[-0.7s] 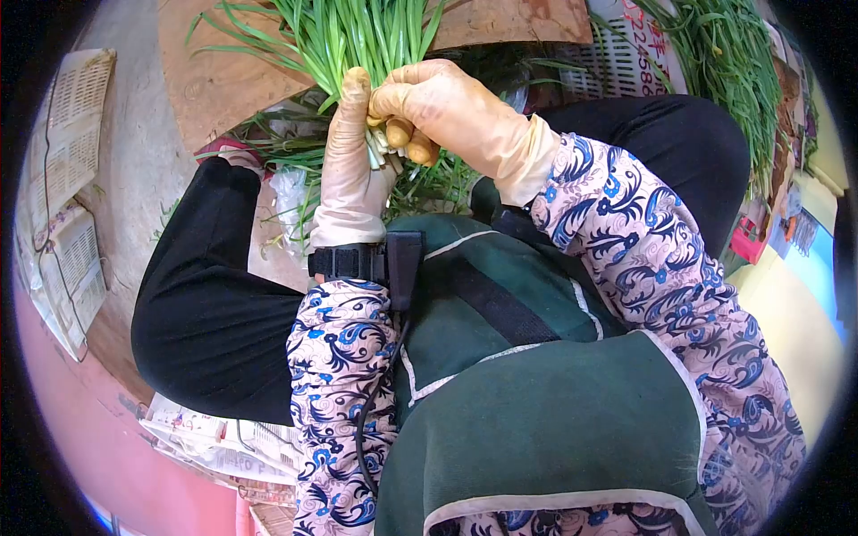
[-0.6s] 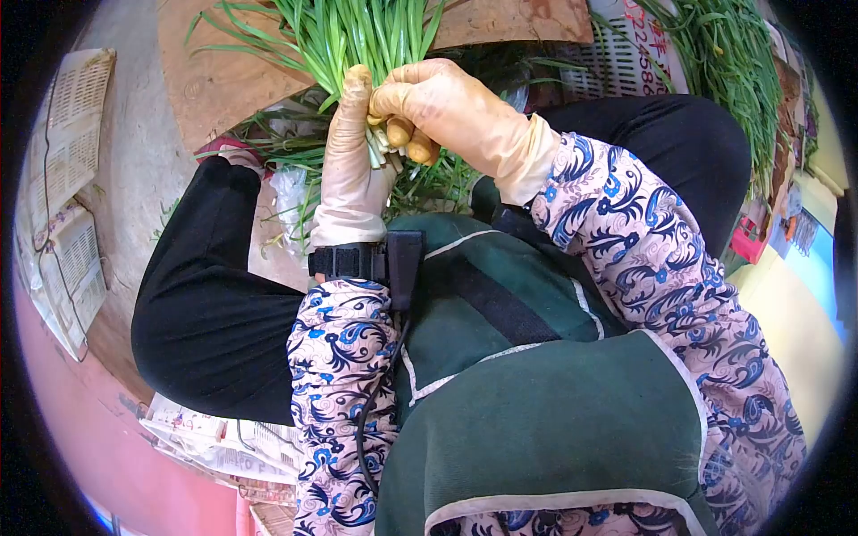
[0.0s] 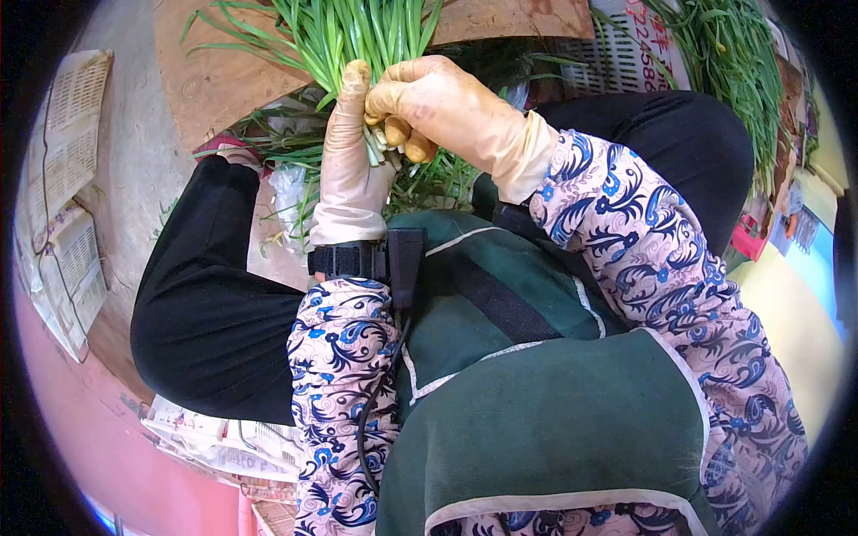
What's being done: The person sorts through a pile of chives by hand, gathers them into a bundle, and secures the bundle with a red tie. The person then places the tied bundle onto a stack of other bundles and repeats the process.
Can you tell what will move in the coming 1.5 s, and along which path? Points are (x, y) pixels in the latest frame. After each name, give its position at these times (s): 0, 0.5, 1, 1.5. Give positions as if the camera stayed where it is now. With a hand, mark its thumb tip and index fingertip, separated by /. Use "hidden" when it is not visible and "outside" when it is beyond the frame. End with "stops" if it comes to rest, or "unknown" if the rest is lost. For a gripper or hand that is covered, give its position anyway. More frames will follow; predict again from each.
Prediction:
bunch of green chives: (365, 42) (364, 41) (360, 36) (363, 12)
left hand: (346, 63)/(382, 108) (345, 73)/(390, 90) (403, 95)/(406, 71) (418, 98)/(410, 71)
right hand: (365, 103)/(374, 123) (373, 75)/(382, 108) (406, 29)/(410, 56) unknown

